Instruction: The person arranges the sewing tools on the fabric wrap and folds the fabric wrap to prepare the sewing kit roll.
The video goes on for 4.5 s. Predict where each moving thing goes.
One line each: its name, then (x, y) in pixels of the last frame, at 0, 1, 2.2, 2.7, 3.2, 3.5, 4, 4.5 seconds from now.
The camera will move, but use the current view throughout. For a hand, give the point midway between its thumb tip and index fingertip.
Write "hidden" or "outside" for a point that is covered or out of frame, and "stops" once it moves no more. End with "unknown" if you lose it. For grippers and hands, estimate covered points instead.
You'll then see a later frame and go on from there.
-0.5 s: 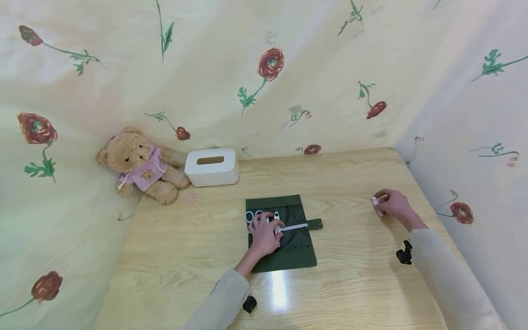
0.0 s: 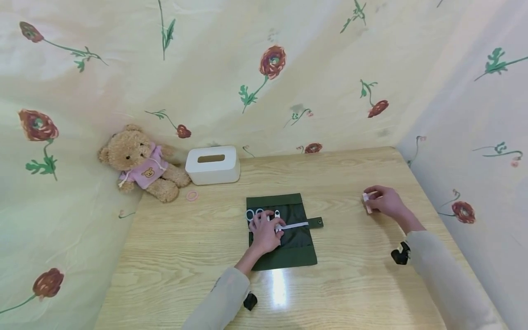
small pale pink stick-shaped sewing tool: (367, 204) (310, 203) (286, 215) stops
right hand: (373, 197) (318, 197) (294, 210) stops

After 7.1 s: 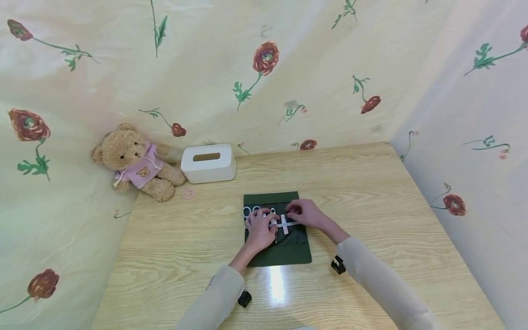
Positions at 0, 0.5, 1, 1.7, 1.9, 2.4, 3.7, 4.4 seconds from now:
left hand: (286, 223) (282, 213) (278, 204) (278, 205) (276, 207) (270, 210) (258, 239) (259, 246)
right hand: (296, 213) (297, 226) (289, 251) (290, 260) (293, 260) (300, 257) (313, 243) (315, 240)

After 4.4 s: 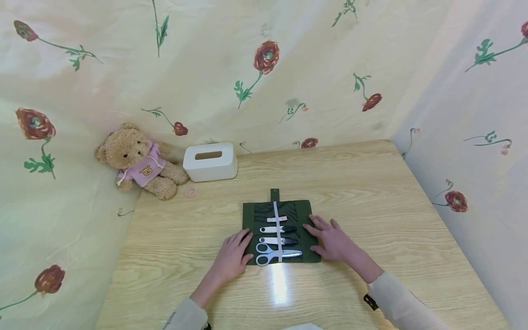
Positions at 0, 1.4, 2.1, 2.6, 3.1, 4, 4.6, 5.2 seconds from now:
dark green fabric tool wrap: (280, 232) (278, 232) (277, 224) (277, 222) (277, 221) stops
left hand: (261, 244) (261, 254) (258, 235) (258, 225) (259, 223) (269, 232) (273, 233) (268, 229)
right hand: (316, 237) (318, 245) (320, 233) (317, 222) (314, 219) (314, 220) (303, 235) (303, 229)

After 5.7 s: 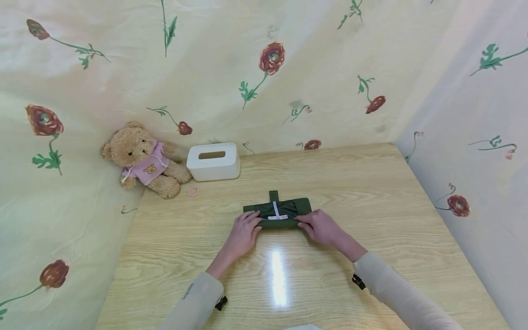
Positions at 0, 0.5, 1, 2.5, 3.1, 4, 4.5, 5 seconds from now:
left hand: (271, 223) (270, 218) (270, 213) (268, 201) (267, 207) (286, 221) stops
right hand: (305, 222) (306, 217) (303, 209) (302, 203) (302, 200) (305, 205) (306, 206) (301, 199)

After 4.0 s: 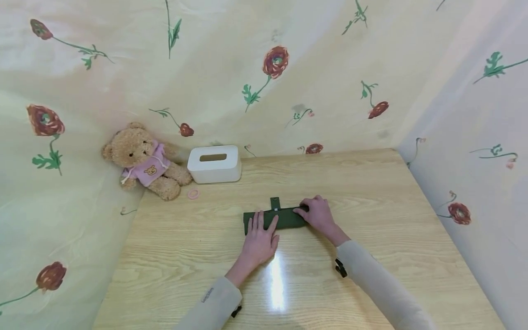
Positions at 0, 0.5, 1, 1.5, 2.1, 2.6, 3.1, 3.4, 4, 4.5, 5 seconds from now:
right hand: (306, 209) (307, 210) (301, 203) (291, 198) (289, 199) (291, 199) (288, 199) (287, 202) (286, 207) (287, 212) (287, 214)

